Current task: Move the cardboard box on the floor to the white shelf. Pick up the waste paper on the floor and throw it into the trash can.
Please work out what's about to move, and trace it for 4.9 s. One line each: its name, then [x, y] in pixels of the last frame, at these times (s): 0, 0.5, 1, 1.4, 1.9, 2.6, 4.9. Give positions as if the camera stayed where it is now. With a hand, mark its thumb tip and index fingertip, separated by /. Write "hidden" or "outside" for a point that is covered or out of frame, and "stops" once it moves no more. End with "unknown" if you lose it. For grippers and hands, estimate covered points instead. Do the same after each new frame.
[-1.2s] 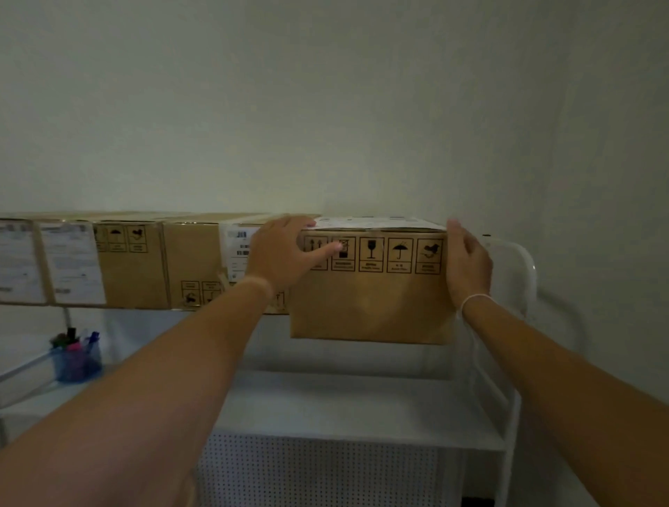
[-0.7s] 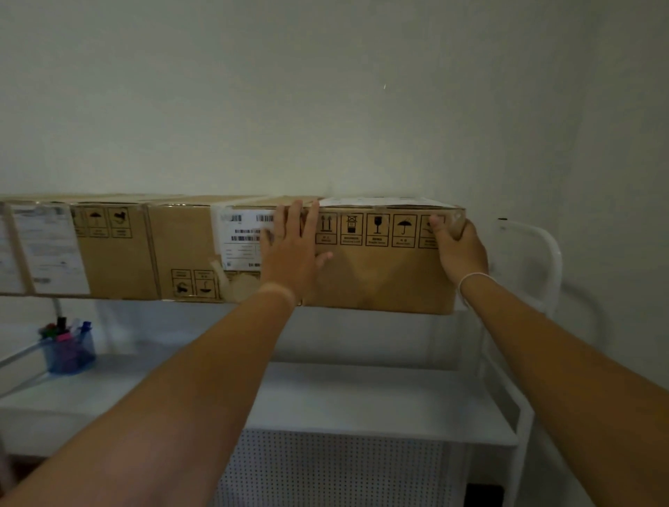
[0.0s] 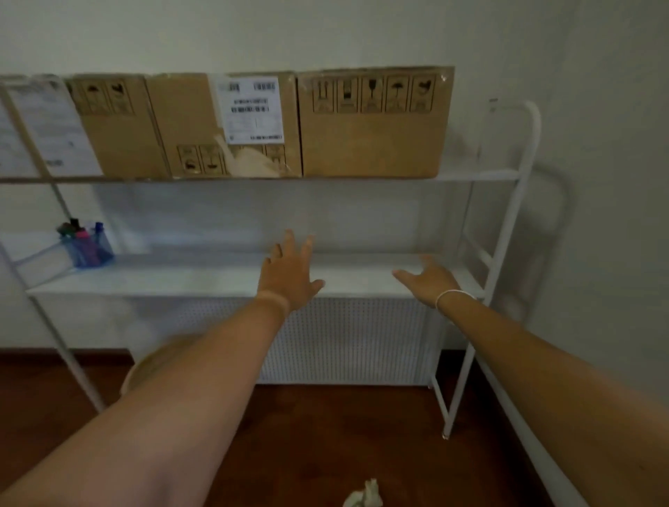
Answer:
crumpled white paper bunch: hidden outside outside outside outside [304, 469] hidden
crumpled white paper bunch: hidden outside outside outside outside [342, 480] hidden
left hand: [323, 280]/[309, 231] [348, 394]/[333, 346] outside/[338, 476] outside outside [307, 486]/[307, 463] outside/[345, 499]
right hand: [392, 268]/[421, 254] [387, 400]/[414, 371] outside outside outside [337, 499]/[342, 489] unknown

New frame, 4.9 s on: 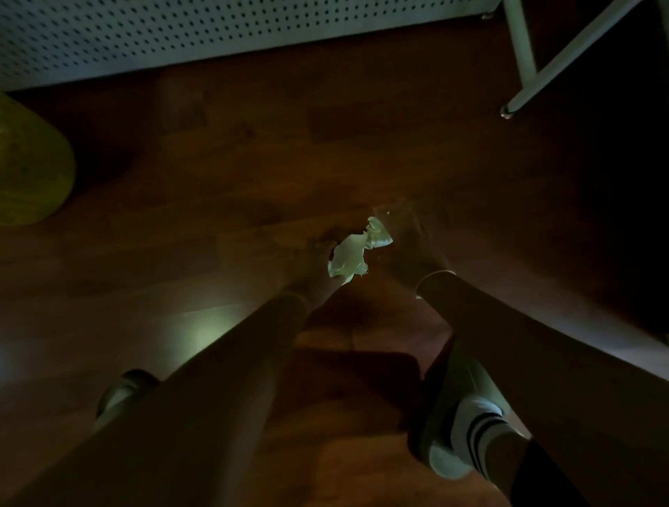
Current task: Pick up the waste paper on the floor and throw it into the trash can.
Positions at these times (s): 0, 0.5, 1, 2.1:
long crumpled white paper: [348, 258] [343, 268] [354, 272] hidden
small crumpled white paper: hidden [384, 263] [386, 259] outside

